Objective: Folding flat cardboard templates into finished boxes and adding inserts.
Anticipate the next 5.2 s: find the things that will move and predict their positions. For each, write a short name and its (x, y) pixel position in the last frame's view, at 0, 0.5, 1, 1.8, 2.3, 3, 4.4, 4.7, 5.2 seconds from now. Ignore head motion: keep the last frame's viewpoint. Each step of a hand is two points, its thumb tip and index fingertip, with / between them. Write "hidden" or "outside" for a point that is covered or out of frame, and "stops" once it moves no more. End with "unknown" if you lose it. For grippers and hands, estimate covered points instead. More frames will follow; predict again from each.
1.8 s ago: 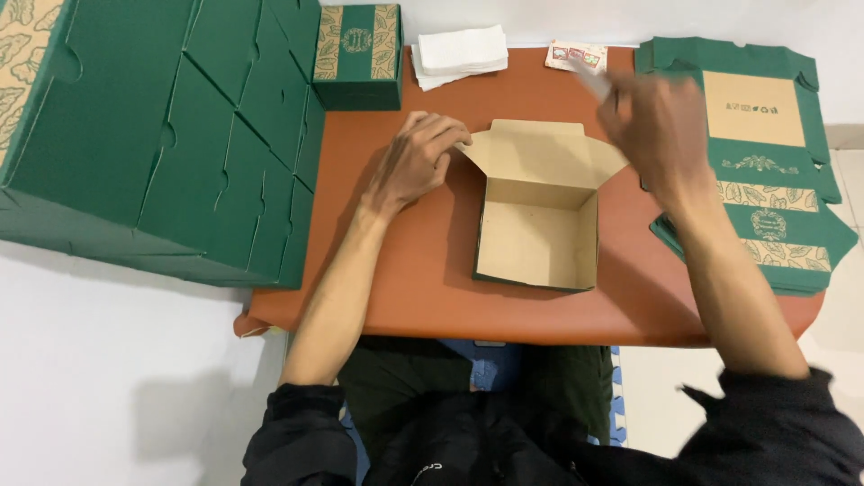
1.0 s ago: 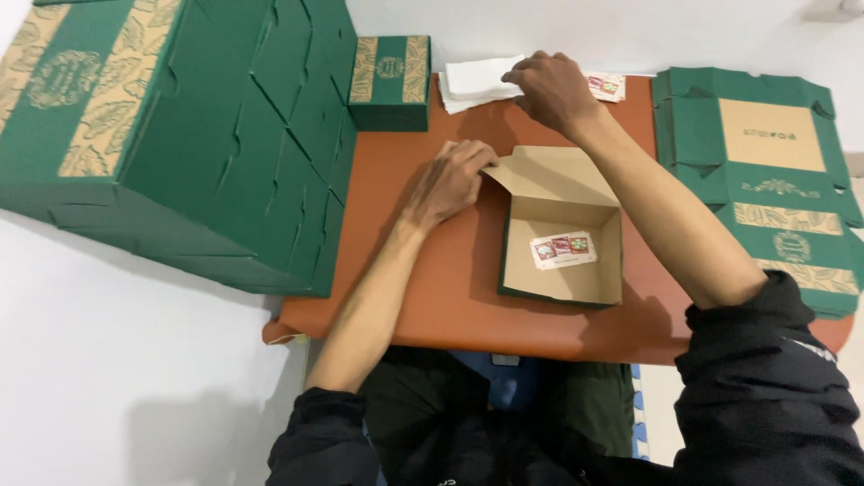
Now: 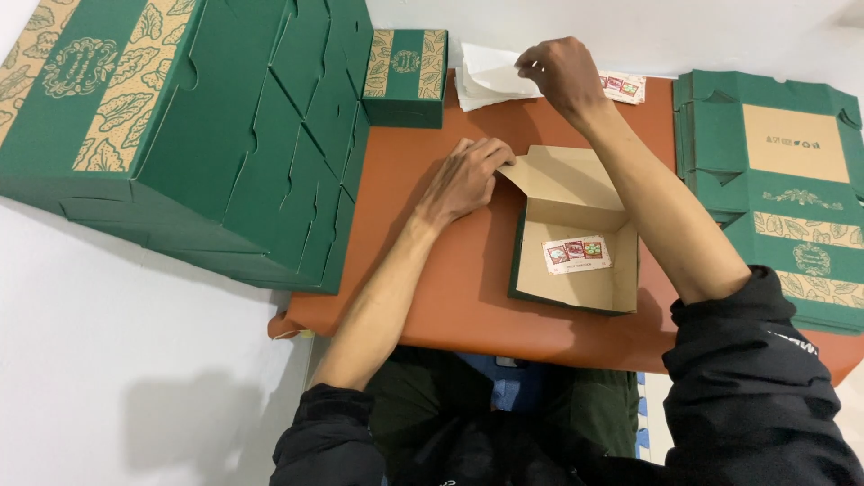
green cardboard box with leaf pattern: (575, 239) (577, 236) (573, 237) (578, 234) (566, 192) (572, 187) (574, 179) (573, 179) (568, 176)
white paper napkin: (499, 68) (548, 66) (630, 200) (578, 201) (578, 201) (578, 201) (578, 201) (578, 201) hidden
left hand: (482, 168)/(512, 164) (478, 169)/(509, 161) (481, 169)/(508, 161) (522, 171)/(519, 142) (495, 140)/(500, 117) (518, 162)/(533, 137) (528, 164)/(530, 142) (530, 179)/(531, 155) (517, 184)/(522, 159)
right hand: (523, 70)/(518, 63) (599, 77)/(604, 57) (683, 214)/(680, 198) (659, 183)/(671, 148) (646, 145)/(662, 130) (641, 165)/(637, 141) (616, 182)/(619, 153) (615, 179)/(619, 153) (620, 200)/(611, 158)

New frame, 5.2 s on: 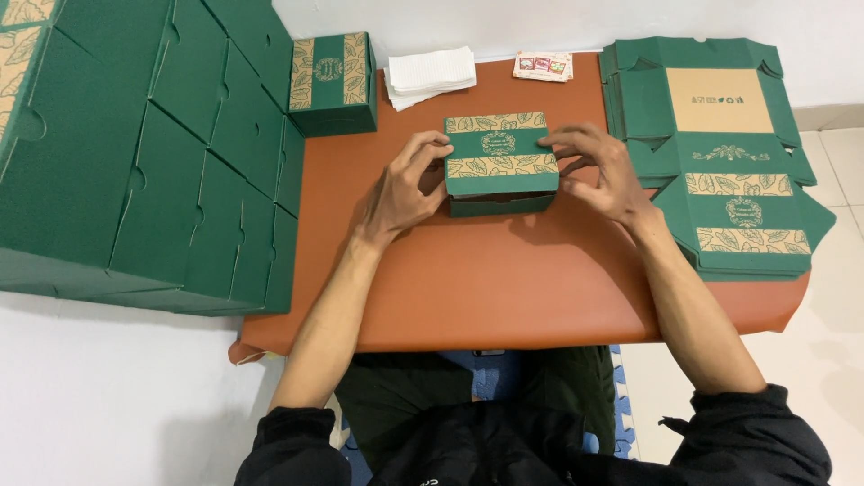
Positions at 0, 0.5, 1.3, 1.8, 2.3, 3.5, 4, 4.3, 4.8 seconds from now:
green cardboard box with leaf pattern: (501, 162) (501, 156) (498, 156) (496, 156) (497, 154) (318, 60) stops
left hand: (454, 176)/(453, 151) (463, 184)/(475, 155) (471, 210)/(479, 169) (469, 205)/(480, 174) (464, 215)/(459, 130) (414, 138)/(401, 101) (380, 136)/(356, 106) (399, 146)/(393, 147) (409, 153)/(401, 155)
right hand: (555, 179)/(542, 138) (534, 183)/(527, 152) (511, 204)/(506, 164) (507, 196)/(497, 173) (512, 188)/(504, 171) (528, 168)/(515, 156) (552, 160)/(545, 139) (616, 147)/(647, 128) (618, 130)/(644, 136)

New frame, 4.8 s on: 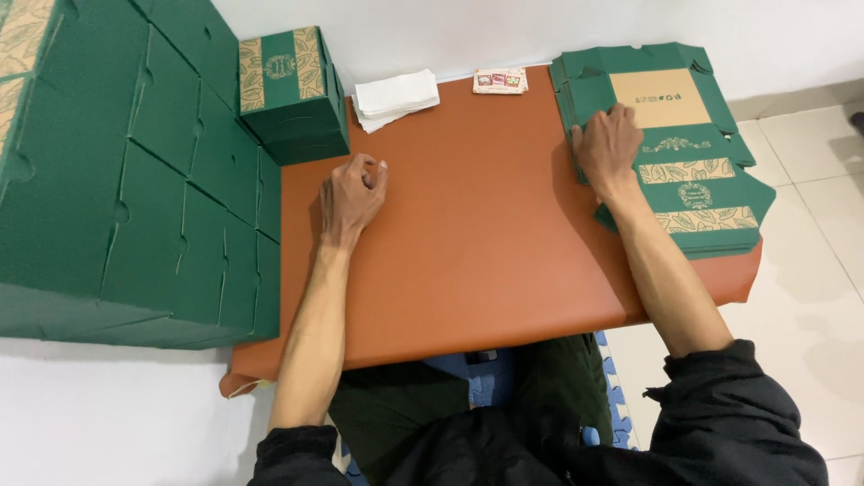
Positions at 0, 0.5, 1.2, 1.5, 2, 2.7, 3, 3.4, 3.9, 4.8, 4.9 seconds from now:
green and tan cardboard box template: (674, 144) (667, 146) (690, 67) (555, 100) (483, 219) (465, 213) (469, 211) stops
left hand: (381, 166)/(373, 168) (380, 165)/(375, 169) (368, 158)/(369, 159) (384, 181)/(404, 140) (416, 194)/(410, 168) (416, 202)/(406, 171) (441, 243)/(438, 191) (442, 244)/(439, 191) (441, 244)/(439, 193) (429, 283)/(425, 271) (452, 295)/(431, 267)
right hand: (574, 130)/(598, 133) (599, 111)/(600, 123) (778, 91)/(786, 1) (657, 80)/(677, 26) (568, 169)/(545, 157) (540, 274)/(556, 245) (544, 277)/(545, 257) (527, 275)/(516, 260) (520, 291)/(513, 272) (531, 278)/(519, 274) (531, 282)/(516, 272)

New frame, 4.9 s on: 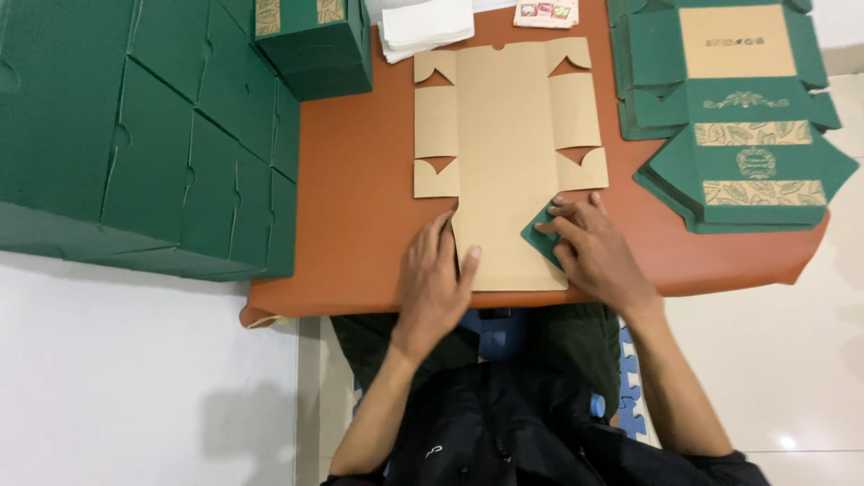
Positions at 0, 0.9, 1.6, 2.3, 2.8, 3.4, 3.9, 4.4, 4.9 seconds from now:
left hand: (477, 251)/(458, 220) (478, 250)/(465, 210) (483, 254)/(474, 213) (501, 305)/(483, 263) (514, 273)/(482, 267) (497, 269)/(486, 264) (489, 273)/(509, 272) (491, 270)/(512, 267) (471, 249)/(483, 238)
right hand: (562, 244)/(547, 233) (527, 262)/(492, 229) (537, 250)/(530, 228) (542, 295)/(548, 260) (525, 267)/(553, 262) (544, 271)/(544, 252) (577, 225)/(576, 202) (575, 181)/(559, 162) (547, 185)/(540, 183)

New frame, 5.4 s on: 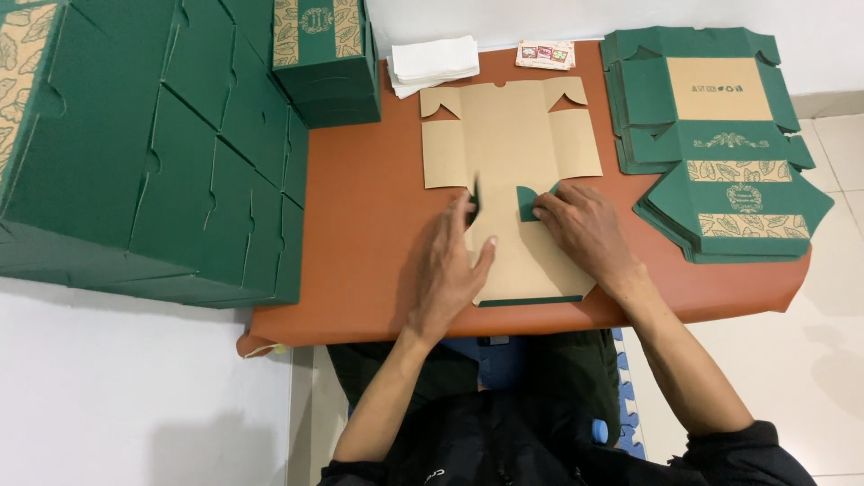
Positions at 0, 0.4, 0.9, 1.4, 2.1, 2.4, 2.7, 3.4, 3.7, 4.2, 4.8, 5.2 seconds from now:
green and tan cardboard box template: (514, 193) (514, 191) (513, 189) (514, 193) (514, 193) (516, 194) (518, 196) (513, 238) (528, 275) (511, 189) (501, 181) (503, 185)
left hand: (492, 241)/(467, 191) (503, 243)/(490, 215) (494, 236)/(476, 210) (493, 229)/(476, 207) (460, 218)/(444, 181) (468, 232)/(462, 211) (499, 337)/(506, 304) (495, 368)/(495, 344) (476, 355)/(483, 332) (460, 181)/(449, 126) (470, 170)/(455, 127) (480, 171)/(464, 134)
right hand: (539, 209)/(542, 206) (539, 213)/(514, 207) (538, 211)/(513, 207) (544, 206)/(516, 197) (570, 204)/(572, 161) (569, 213)/(577, 200) (568, 279)/(560, 245) (591, 332)/(566, 317) (613, 325)/(615, 328) (561, 143)/(574, 113) (528, 145)/(532, 119) (521, 155)/(530, 125)

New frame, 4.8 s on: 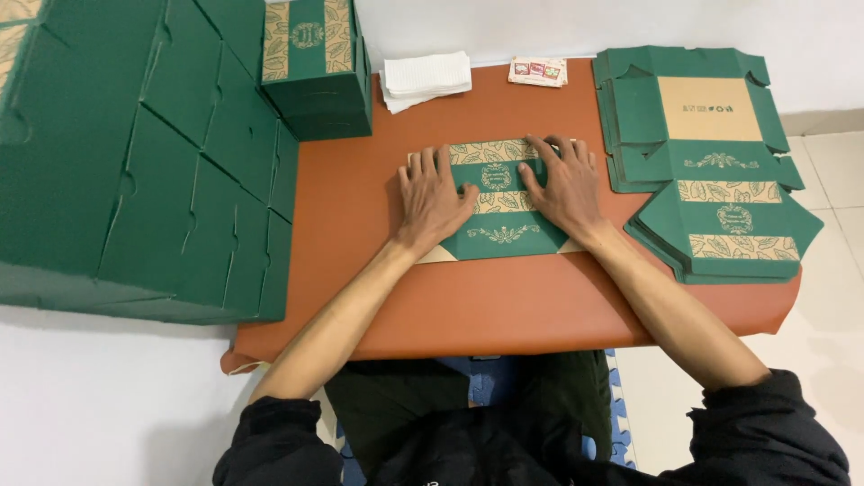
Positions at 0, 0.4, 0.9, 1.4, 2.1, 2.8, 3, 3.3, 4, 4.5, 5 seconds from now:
green and tan cardboard box template: (497, 200) (499, 204) (499, 202) (499, 204) (494, 194) (496, 194) (495, 189) (494, 179) (501, 186) (498, 190) (496, 194)
left hand: (466, 188)/(451, 145) (476, 190)/(460, 152) (503, 218)/(481, 161) (503, 243)/(484, 164) (498, 241)/(489, 168) (484, 213)/(459, 152) (480, 207)/(453, 143) (477, 200)/(448, 121) (463, 197)/(457, 130) (450, 198)/(456, 192) (438, 230)/(464, 210)
right hand: (525, 164)/(528, 138) (517, 175)/(526, 144) (507, 177)/(507, 147) (509, 253)/(501, 169) (498, 248)/(494, 171) (506, 217)/(513, 146) (508, 215)/(515, 133) (507, 200)/(511, 131) (534, 186)/(548, 147) (544, 193)/(543, 177) (574, 184)/(537, 207)

